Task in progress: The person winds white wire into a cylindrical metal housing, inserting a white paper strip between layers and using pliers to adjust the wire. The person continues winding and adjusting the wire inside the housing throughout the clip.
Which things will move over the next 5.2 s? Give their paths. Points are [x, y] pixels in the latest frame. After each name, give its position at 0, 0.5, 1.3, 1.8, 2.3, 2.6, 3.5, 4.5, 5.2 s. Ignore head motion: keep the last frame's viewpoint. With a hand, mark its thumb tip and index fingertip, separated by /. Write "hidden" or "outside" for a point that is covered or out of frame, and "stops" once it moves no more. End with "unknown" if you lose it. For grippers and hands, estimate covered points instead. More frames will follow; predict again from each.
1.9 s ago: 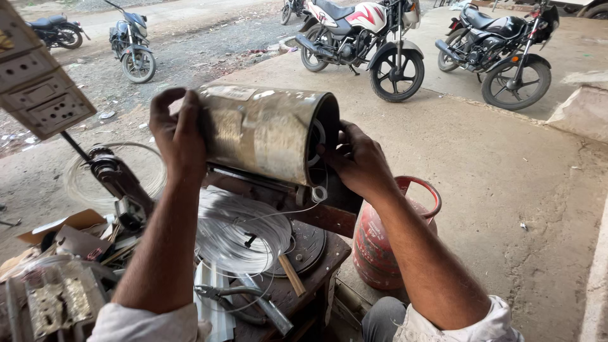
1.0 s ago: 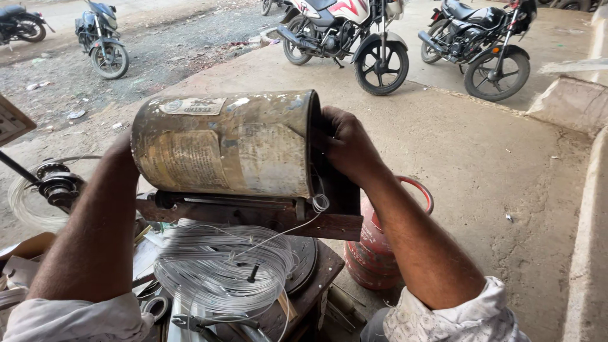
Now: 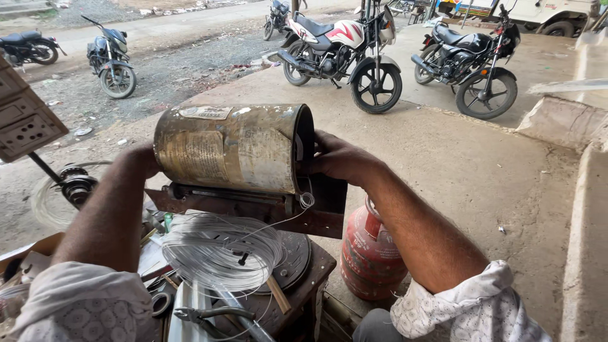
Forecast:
rusty metal swivel stand: [257, 209] [257, 209] [269, 238] [269, 247] stops
creased white paper strip: [192, 314] [192, 314] [192, 314] [192, 314] [192, 314] [192, 314] [192, 314] [179, 293] outside
creased white paper strip: hidden hidden hidden hidden hidden hidden hidden [177, 298] outside
left hand: [213, 148]/[217, 149] [217, 142]/[218, 144] [227, 243]/[222, 213] [253, 248]/[257, 241] [273, 241]/[270, 227] [275, 259]/[270, 239] [197, 328]/[164, 297] [176, 318]/[128, 296] outside
right hand: [289, 168]/[288, 136] [296, 170]/[296, 147] [297, 217]/[310, 186] [290, 222]/[293, 202] [296, 194]/[301, 186] [302, 200]/[302, 193] outside unknown

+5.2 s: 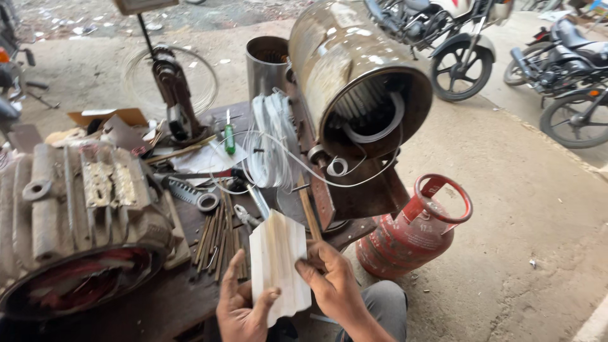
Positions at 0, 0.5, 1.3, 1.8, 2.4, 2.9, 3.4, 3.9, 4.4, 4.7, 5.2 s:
creased white paper strip: [280, 266] [316, 250] [306, 300] [319, 277] [439, 182] [421, 160] [404, 149] [384, 121] [380, 119] [376, 110] hidden
creased white paper strip: [274, 272] [266, 269] [285, 256] [281, 232] [374, 21] [454, 38] [459, 35] [461, 36] [459, 37] [447, 32] [413, 64]
left hand: [276, 287]/[240, 253] [265, 285]/[246, 256] [280, 299]/[285, 286] [289, 270]/[285, 254] [342, 98]/[344, 61] [374, 64]/[371, 58] [381, 73]/[376, 68] [384, 78]/[378, 70] [376, 87]/[377, 69] [373, 73]/[372, 61] [361, 165]/[377, 156]
right hand: [299, 264]/[300, 257] [328, 253]/[330, 256] [324, 297]/[316, 284] [343, 290]/[344, 278] [467, 215]/[471, 203] [437, 189]/[435, 172] [420, 181]/[417, 159] [390, 144]/[389, 136] [385, 144]/[383, 141] [372, 130]/[373, 122] [430, 134]/[455, 57]

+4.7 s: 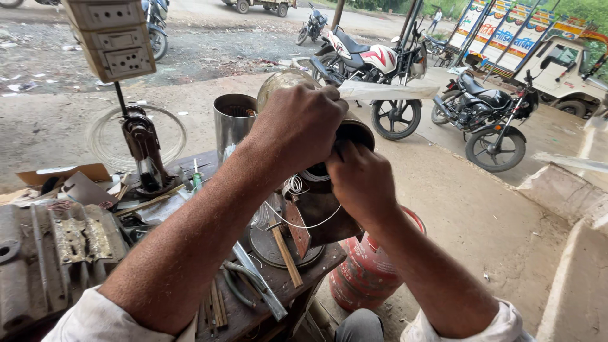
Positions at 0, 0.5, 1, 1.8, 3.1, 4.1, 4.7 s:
creased white paper strip: [382, 91] [396, 119] [379, 193] [360, 212] [327, 164] [324, 156] [324, 156]
coil of white wire: [237, 159] [237, 159] [237, 159] [237, 159] [237, 159] [237, 159] [243, 186]
left hand: [331, 121]/[329, 113] [333, 195]/[345, 186] [329, 239]/[321, 195] [295, 202]/[279, 177] [326, 200]/[312, 185] [218, 168]/[217, 148] [228, 155]/[232, 147]
right hand: [335, 167]/[335, 161] [382, 165]/[390, 110] [353, 202]/[354, 198] [352, 200]/[352, 186] [322, 158]/[327, 156] [351, 217]/[353, 202] [358, 215]/[360, 200]

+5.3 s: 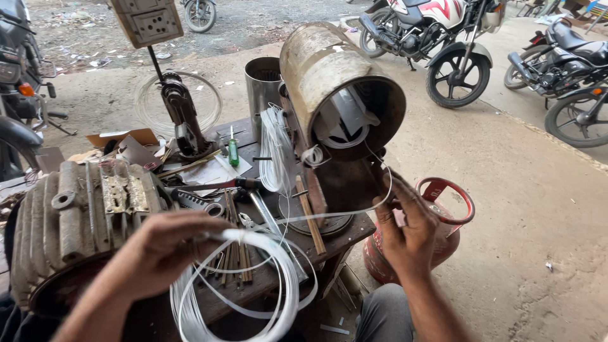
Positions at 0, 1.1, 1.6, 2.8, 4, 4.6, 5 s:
coil of white wire: [236, 290] [372, 310] [401, 291] [342, 180] [355, 187] [360, 208] [359, 201]
left hand: [221, 241]/[235, 230] [342, 296]/[345, 254] [335, 321]/[361, 320] [348, 219]/[344, 145] [317, 106]/[343, 148] [305, 100]/[353, 123] [320, 163]/[319, 138]
right hand: [374, 200]/[383, 178] [407, 273]/[392, 254] [439, 169]/[430, 181] [391, 145]/[392, 140] [336, 233]/[392, 200] [363, 185]/[389, 163] [375, 169]/[379, 161]

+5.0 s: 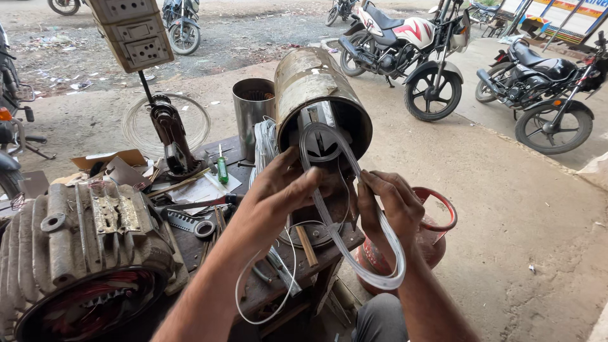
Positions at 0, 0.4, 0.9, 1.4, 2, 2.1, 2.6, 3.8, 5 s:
coil of white wire: [350, 204] [352, 200] [347, 193] [345, 189] [340, 190] [342, 188] [334, 181] [355, 169] [327, 168]
left hand: [310, 175]/[308, 152] [290, 231]/[287, 180] [237, 291]/[253, 270] [283, 185]/[278, 170] [301, 179]/[296, 154] [297, 184]/[297, 154] [288, 172]/[293, 158] [311, 178]/[312, 151] [293, 169]/[290, 156]
right hand: [362, 180]/[365, 172] [362, 174]/[364, 167] [360, 165]/[360, 168] [356, 165]/[358, 170] [345, 169]/[356, 166] [343, 164]/[360, 157] [354, 168]/[357, 155] unknown

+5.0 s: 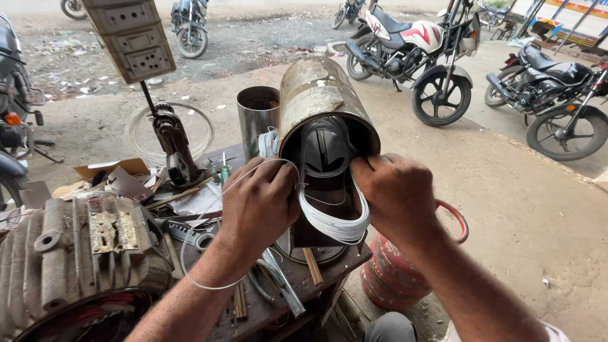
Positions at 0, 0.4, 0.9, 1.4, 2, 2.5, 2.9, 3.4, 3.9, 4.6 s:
coil of white wire: [333, 185] [331, 190] [326, 174] [326, 184] [324, 190] [322, 177] [321, 184] [317, 166] stops
left hand: [298, 185]/[294, 173] [293, 190]/[295, 175] [291, 177]/[292, 161] [303, 194]/[300, 178] [296, 190]/[303, 176] [286, 181]/[293, 159] [292, 200]/[301, 176] [289, 177]/[295, 162] [273, 230]/[275, 208] [278, 194]/[271, 171]
right hand: [349, 181]/[365, 176] [350, 194]/[367, 192] [349, 179]/[357, 172] [348, 184]/[353, 170] [355, 192]/[354, 177] [352, 184]/[339, 165] [339, 200]/[328, 184] [344, 185]/[332, 162] [337, 179]/[332, 162] [339, 180]/[337, 166]

